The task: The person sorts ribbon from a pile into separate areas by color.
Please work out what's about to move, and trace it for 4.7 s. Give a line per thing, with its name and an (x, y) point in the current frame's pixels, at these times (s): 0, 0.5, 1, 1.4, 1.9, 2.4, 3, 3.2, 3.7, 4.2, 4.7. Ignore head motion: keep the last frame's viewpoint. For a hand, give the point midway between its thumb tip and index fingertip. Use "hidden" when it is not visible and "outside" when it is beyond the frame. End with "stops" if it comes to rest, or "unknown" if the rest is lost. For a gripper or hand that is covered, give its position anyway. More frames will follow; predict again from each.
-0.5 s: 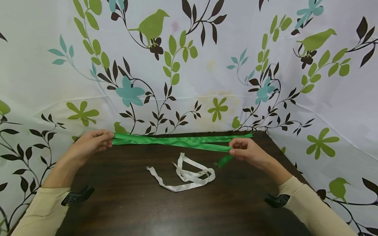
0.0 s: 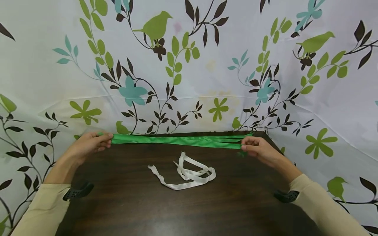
left hand: (108, 139) (104, 143) (105, 145) (110, 146) (113, 149) (112, 150) (114, 150) (114, 148) (110, 141) (119, 139) (130, 144)
right hand: (243, 149) (245, 151) (243, 153) (240, 151) (234, 148) (231, 145) (232, 143) (232, 142) (229, 142) (232, 142) (223, 152)

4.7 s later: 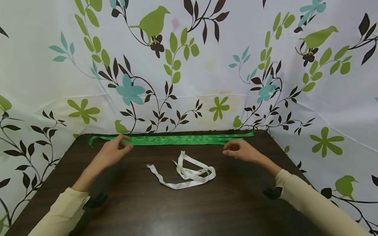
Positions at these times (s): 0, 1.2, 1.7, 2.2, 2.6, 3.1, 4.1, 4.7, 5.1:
white satin ribbon: (197, 175) (197, 175) (197, 175) (197, 175) (197, 175) (181, 177) (172, 175) (161, 164) (158, 161)
left hand: (127, 144) (141, 163) (141, 164) (145, 167) (157, 173) (172, 177) (163, 175) (154, 169) (148, 166)
right hand: (223, 153) (195, 173) (194, 172) (189, 170) (182, 173) (175, 183) (189, 174) (196, 167) (206, 158)

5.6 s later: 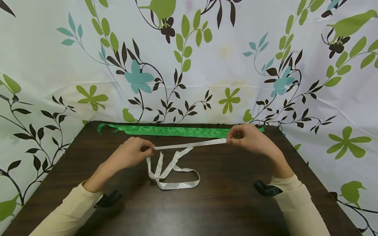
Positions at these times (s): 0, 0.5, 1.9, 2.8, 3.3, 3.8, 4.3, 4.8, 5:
white satin ribbon: (165, 147) (169, 144) (176, 136) (179, 136) (179, 141) (179, 142) (179, 145) (178, 149) (178, 149)
left hand: (152, 152) (143, 147) (125, 137) (115, 137) (112, 141) (110, 143) stops
right hand: (227, 143) (234, 141) (242, 136) (245, 136) (246, 141) (246, 143) (248, 146) stops

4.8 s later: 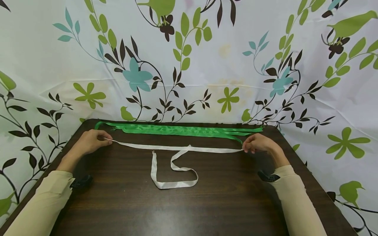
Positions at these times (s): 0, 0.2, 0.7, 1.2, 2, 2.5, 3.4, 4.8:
left hand: (106, 143) (107, 142) (102, 142) (117, 137) (159, 172) (162, 191) (168, 188) (171, 183)
right hand: (244, 148) (244, 148) (244, 143) (235, 136) (207, 158) (194, 176) (187, 184) (191, 180)

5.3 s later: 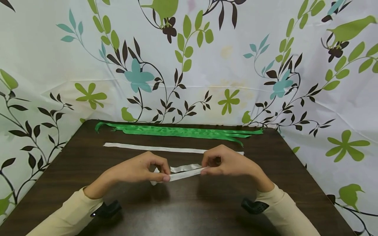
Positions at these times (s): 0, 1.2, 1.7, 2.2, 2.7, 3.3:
white satin ribbon: (185, 174) (183, 158) (181, 155) (179, 153) (177, 152) (175, 156)
left hand: (165, 183) (141, 166) (132, 157) (121, 152) (110, 149) (103, 152)
right hand: (202, 175) (228, 155) (233, 157) (238, 158) stops

